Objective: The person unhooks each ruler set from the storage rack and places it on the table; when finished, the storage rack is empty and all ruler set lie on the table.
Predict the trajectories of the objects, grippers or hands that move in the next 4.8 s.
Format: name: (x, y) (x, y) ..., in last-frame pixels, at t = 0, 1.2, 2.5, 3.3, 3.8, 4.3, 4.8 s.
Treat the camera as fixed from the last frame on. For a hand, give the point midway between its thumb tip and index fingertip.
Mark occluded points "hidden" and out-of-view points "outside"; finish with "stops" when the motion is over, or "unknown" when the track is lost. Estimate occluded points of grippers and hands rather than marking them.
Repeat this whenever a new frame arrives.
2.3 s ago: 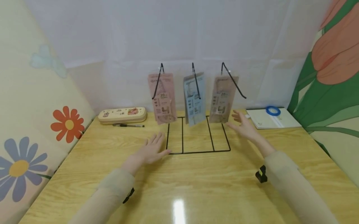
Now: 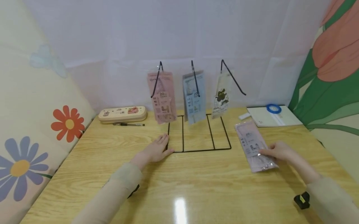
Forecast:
white ruler set packet with black cats: (222, 95) (221, 96) (236, 126) (285, 139) (279, 145) stops
right hand: (252, 154) (213, 104) (225, 140) (281, 148) (276, 146) (243, 126) (210, 119)

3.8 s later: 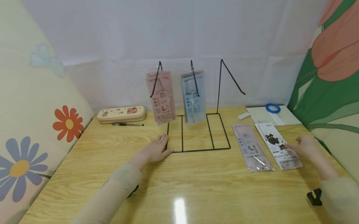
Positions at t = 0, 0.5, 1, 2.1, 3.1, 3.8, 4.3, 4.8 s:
blue ruler set packet: (194, 98) (194, 98) (194, 98) (194, 99) (204, 138) (272, 138) (313, 135) (309, 139)
right hand: (275, 146) (242, 125) (209, 118) (183, 112) (196, 151) (259, 149) (300, 141) unknown

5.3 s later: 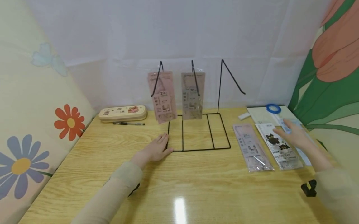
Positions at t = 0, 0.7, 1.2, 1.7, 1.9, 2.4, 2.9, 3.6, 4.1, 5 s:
pink ruler set packet: (163, 98) (163, 98) (163, 98) (163, 98) (163, 98) (163, 98) (162, 96) (165, 104) (160, 126) (139, 142)
right hand: (265, 123) (221, 133) (210, 136) (209, 137) unknown

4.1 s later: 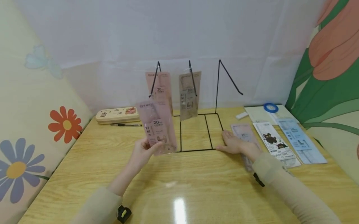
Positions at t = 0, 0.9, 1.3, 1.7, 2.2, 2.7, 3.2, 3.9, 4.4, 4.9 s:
pink ruler set packet: (158, 128) (137, 143) (143, 148) stops
pink ruler set packet: (160, 89) (160, 89) (160, 89) (160, 89) (160, 89) (160, 89) (163, 97) (161, 115) (145, 134) (106, 138)
left hand: (151, 140) (127, 150) (124, 150) (123, 123) (136, 112) (145, 105) (154, 107) (152, 127) (138, 146) (96, 148)

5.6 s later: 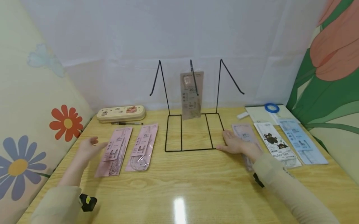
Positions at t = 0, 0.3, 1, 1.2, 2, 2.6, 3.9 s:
gray-brown ruler set packet: (191, 95) (191, 95) (191, 95) (191, 95) (191, 94) (193, 98) (182, 134)
left hand: (94, 139) (110, 124) (143, 113) (153, 111) (177, 105) (182, 110) (171, 148)

